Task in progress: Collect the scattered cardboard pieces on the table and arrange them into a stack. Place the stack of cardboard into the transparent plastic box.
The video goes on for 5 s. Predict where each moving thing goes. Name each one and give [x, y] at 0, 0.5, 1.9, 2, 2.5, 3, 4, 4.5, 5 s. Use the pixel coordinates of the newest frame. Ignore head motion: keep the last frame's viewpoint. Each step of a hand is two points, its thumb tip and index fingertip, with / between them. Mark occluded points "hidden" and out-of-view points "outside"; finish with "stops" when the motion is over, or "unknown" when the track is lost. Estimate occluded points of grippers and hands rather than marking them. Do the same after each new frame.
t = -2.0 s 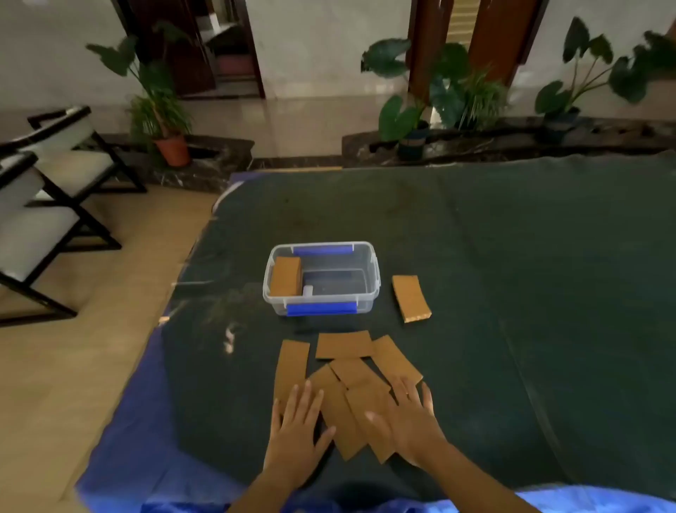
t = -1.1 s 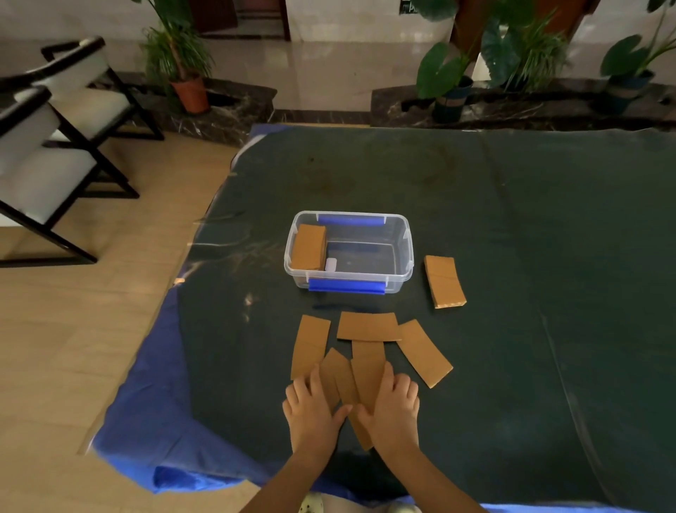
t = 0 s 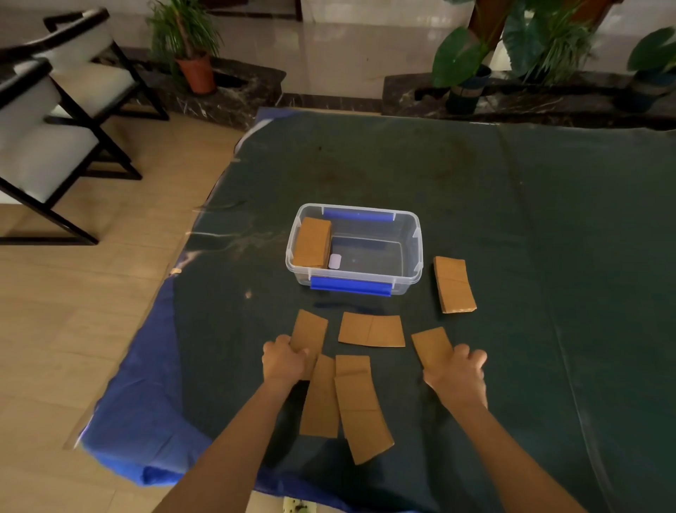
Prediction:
brown cardboard piece: [307, 342] [340, 385] hidden hidden hidden hidden hidden hidden hidden
brown cardboard piece: [372, 329] [345, 326] hidden hidden hidden hidden hidden hidden hidden
brown cardboard piece: [434, 351] [363, 334] [360, 400] [366, 398] [340, 380] [382, 356] hidden hidden hidden
brown cardboard piece: [321, 398] [319, 371] hidden hidden hidden hidden hidden hidden hidden
stack of brown cardboard pieces: [454, 285] [454, 285] [454, 285] [454, 285] [454, 285] [454, 285] [453, 271] [455, 278] [450, 312]
left hand: [305, 349]/[287, 340] [337, 395]/[313, 380] [322, 384]/[307, 373] [317, 379]/[307, 373] [323, 378]/[299, 375] [367, 367]/[345, 355] [457, 281]/[435, 271] [471, 284]/[440, 286] [451, 336]/[431, 307]
right hand: [430, 374]/[458, 359] [373, 352]/[375, 316] [358, 395]/[376, 389] [357, 391]/[373, 384] [334, 389]/[354, 383] [375, 368]/[389, 359] [459, 271]/[463, 270] [460, 274]/[457, 275] [459, 318]/[480, 284]

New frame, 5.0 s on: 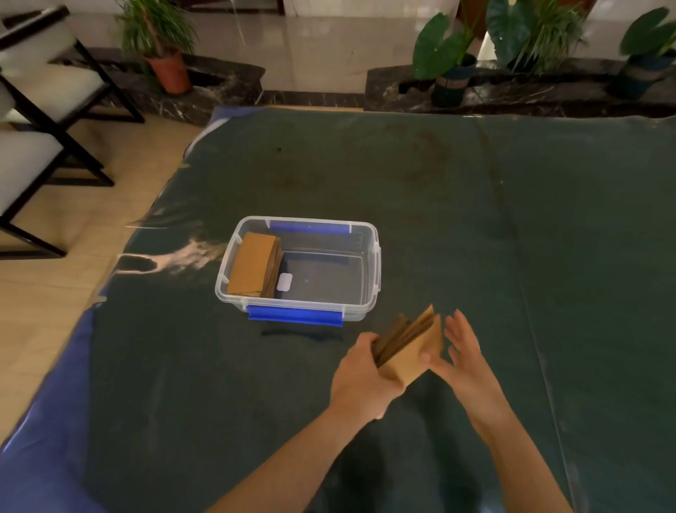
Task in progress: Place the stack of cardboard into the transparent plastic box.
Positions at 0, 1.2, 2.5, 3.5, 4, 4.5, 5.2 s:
stack of brown cardboard pieces: [408, 348] [299, 401] [301, 397] [346, 256] [349, 256] [353, 275] [355, 276]
left hand: [408, 379]/[388, 340] [292, 434]/[251, 364] [276, 422]/[273, 375] [331, 279]/[331, 224] [349, 268]/[341, 253] [358, 290]/[348, 283] [369, 299]/[343, 263]
right hand: [420, 355]/[448, 310] [318, 425]/[318, 357] [333, 408]/[315, 378] [368, 263]/[346, 234] [393, 245]/[398, 241] [377, 258]/[379, 247] [378, 258]/[379, 248]

